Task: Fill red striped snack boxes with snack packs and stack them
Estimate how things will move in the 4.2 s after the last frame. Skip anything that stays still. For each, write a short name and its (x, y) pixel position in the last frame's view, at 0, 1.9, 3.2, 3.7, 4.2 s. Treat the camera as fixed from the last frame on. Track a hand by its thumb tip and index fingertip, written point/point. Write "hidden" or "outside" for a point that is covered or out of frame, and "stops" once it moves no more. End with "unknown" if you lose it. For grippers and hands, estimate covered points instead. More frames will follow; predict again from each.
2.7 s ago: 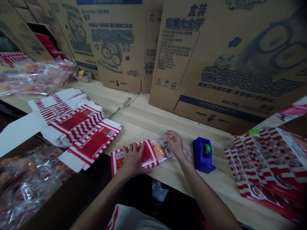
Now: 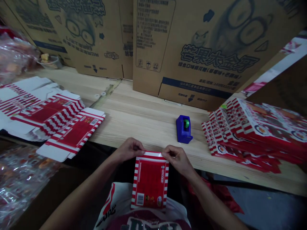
red striped snack box: (151, 181) (150, 181) (165, 175) outside (246, 114)
flat red striped snack box: (73, 134) (73, 134) (73, 134) (78, 129) (82, 124)
right hand: (162, 153)/(165, 158) (189, 142)/(187, 145) (188, 177)/(190, 173) outside unknown

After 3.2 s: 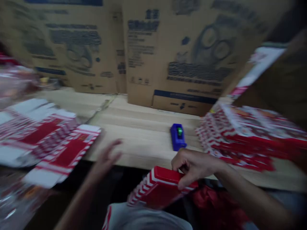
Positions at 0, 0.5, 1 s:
red striped snack box: (162, 188) (292, 110) (228, 117)
flat red striped snack box: (66, 155) (71, 147) (74, 142)
right hand: (182, 187)/(184, 182) outside unknown

